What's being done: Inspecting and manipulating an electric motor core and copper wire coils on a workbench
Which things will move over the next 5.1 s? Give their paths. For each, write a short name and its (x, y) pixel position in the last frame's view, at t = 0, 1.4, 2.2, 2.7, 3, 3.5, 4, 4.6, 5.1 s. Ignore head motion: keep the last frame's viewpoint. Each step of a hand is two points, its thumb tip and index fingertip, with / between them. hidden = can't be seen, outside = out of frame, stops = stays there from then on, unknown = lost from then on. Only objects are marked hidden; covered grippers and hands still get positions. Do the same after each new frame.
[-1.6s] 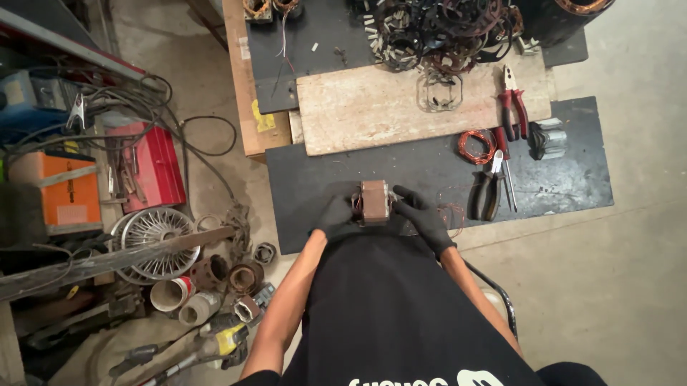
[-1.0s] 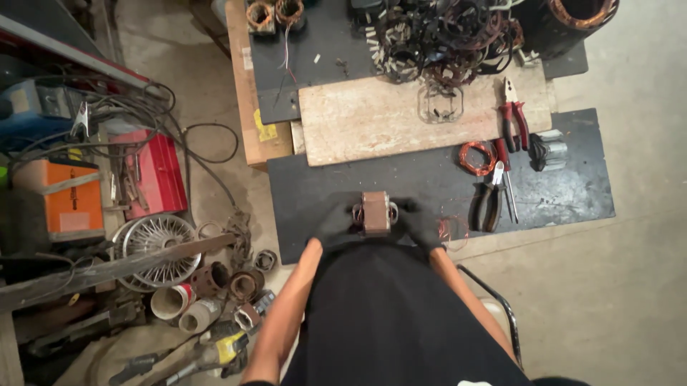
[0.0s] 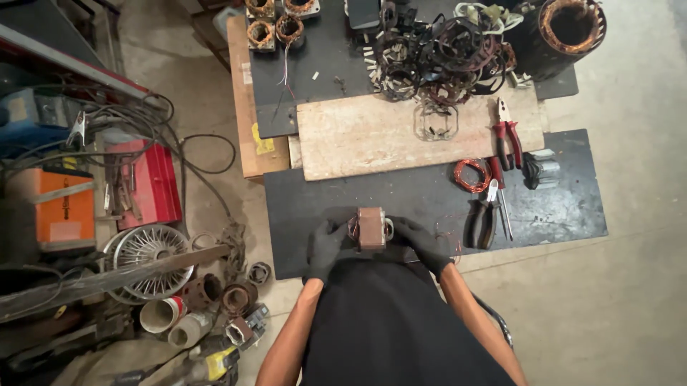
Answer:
left hand: (341, 211)/(342, 219) (364, 225)/(362, 221) (364, 225)/(359, 218) (359, 229)/(361, 223) (370, 231)/(363, 237) (362, 227)/(360, 230) (361, 219)/(352, 221) (352, 219)/(343, 217) (353, 222)/(350, 222)
right hand: (384, 219)/(389, 215) (391, 224)/(390, 212) (397, 224)/(394, 215) (394, 224)/(390, 214) (393, 227)/(393, 212) (394, 220)/(392, 211) (384, 217)/(383, 212) stops

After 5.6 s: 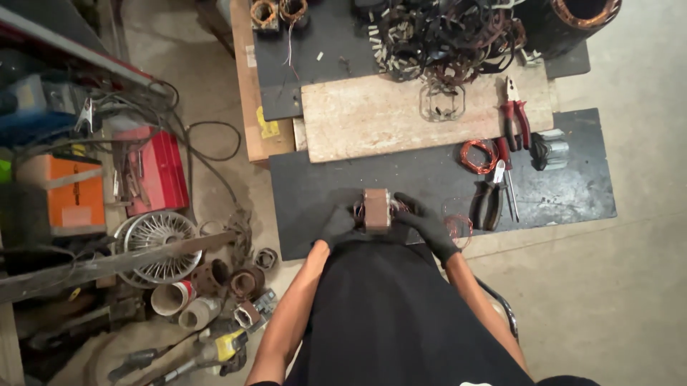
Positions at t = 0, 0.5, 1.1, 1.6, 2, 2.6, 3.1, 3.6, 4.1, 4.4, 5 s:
left hand: (357, 208)/(354, 210) (357, 202)/(361, 196) (356, 210)/(349, 213) (355, 203)/(349, 202) (354, 216)/(353, 214) (353, 197)/(351, 200) (355, 206)/(348, 209) (357, 219)/(357, 212) (358, 202)/(359, 202) stops
right hand: (394, 210)/(398, 195) (392, 205)/(392, 197) (384, 204)/(384, 199) (389, 206)/(387, 198) (398, 203)/(395, 194) (389, 207)/(389, 200) (386, 204)/(386, 201) (391, 207)/(390, 200) (394, 206)/(396, 200) (389, 205)/(390, 201) (389, 199)/(389, 186)

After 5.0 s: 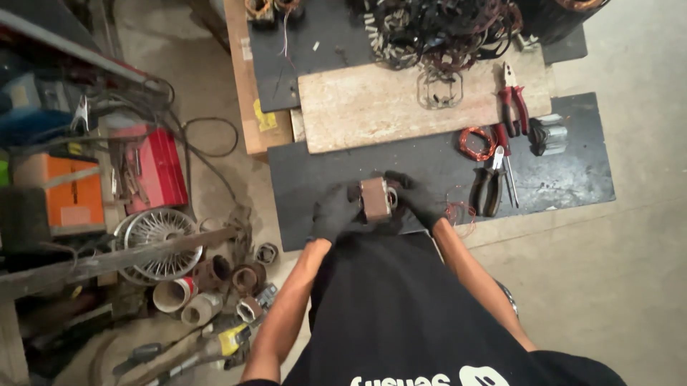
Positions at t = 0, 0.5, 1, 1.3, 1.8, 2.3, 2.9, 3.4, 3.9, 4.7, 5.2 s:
left hand: (366, 193)/(355, 193) (358, 196)/(354, 199) (351, 206)/(349, 203) (357, 205)/(355, 202) (367, 209)/(365, 206) (346, 191)/(344, 196) (360, 191)/(352, 200) (363, 195)/(354, 201) (355, 211)/(357, 209) (363, 204)/(363, 201) (359, 201)/(350, 200)

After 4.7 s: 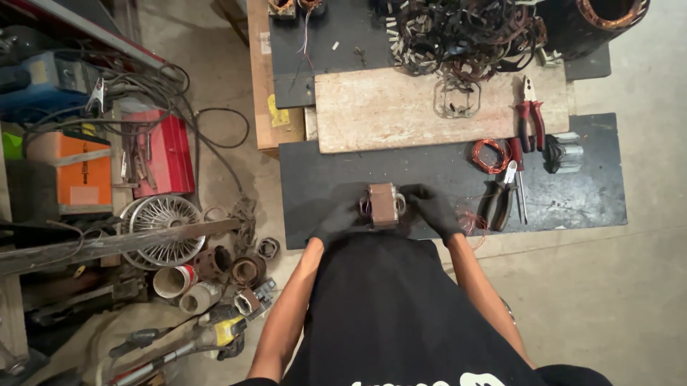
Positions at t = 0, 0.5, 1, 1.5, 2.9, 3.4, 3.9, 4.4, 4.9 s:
left hand: (370, 206)/(369, 203) (366, 202)/(357, 201) (361, 205)/(352, 204) (368, 214)/(366, 215) (368, 206)/(368, 202) (373, 208)/(367, 216) (368, 200)/(369, 201) (347, 203)/(350, 208) (362, 199)/(358, 202)
right hand: (404, 197)/(400, 190) (396, 194)/(394, 190) (395, 196)/(394, 192) (404, 200)/(406, 191) (395, 196)/(395, 190) (399, 204)/(399, 193) (404, 199)/(401, 190) (394, 196)/(391, 186) (390, 196)/(387, 180)

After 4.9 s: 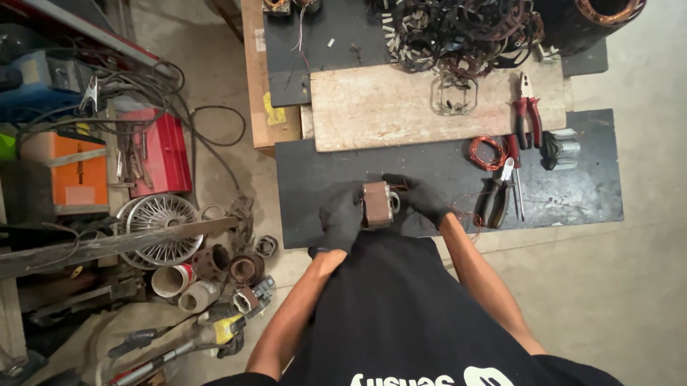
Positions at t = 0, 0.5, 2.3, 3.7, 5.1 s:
brown motor stator core: (377, 204) (378, 203) (377, 204) (372, 195) (369, 186)
small bundle of copper wire: (398, 188) (401, 187) (400, 195) (400, 189) (395, 173)
left hand: (360, 197)/(356, 200) (354, 202)/(350, 205) (369, 211)/(363, 210) (341, 188)/(361, 183) (349, 186)/(344, 188)
right hand: (388, 194)/(385, 178) (391, 191)/(390, 178) (392, 205)/(394, 185) (392, 194)/(390, 179) (379, 182)/(380, 164)

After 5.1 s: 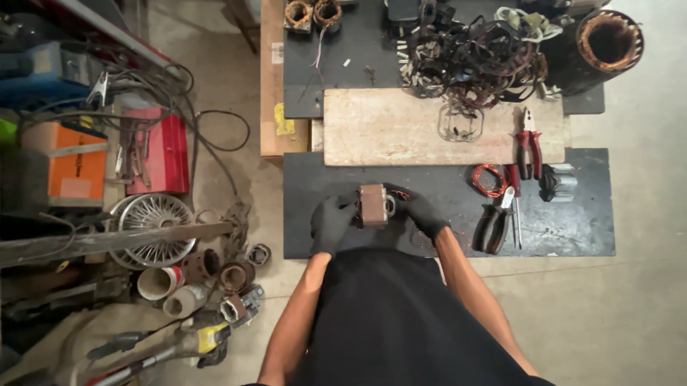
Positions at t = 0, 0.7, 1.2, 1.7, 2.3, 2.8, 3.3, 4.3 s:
small bundle of copper wire: (399, 194) (398, 202) (398, 201) (400, 204) (403, 207) (393, 201) (388, 208) (397, 211)
left hand: (354, 203)/(349, 205) (350, 194)/(341, 194) (349, 199)/(344, 196) (356, 196)/(350, 194) (358, 195)/(352, 192) (359, 197)/(354, 191) (341, 193)/(341, 191) (348, 215)/(347, 205)
right hand: (384, 201)/(385, 184) (385, 205)/(385, 192) (392, 204)/(390, 193) (393, 209)/(393, 195) (394, 214)/(394, 197) (379, 212)/(387, 183) (377, 212)/(376, 192) (383, 222)/(394, 196)

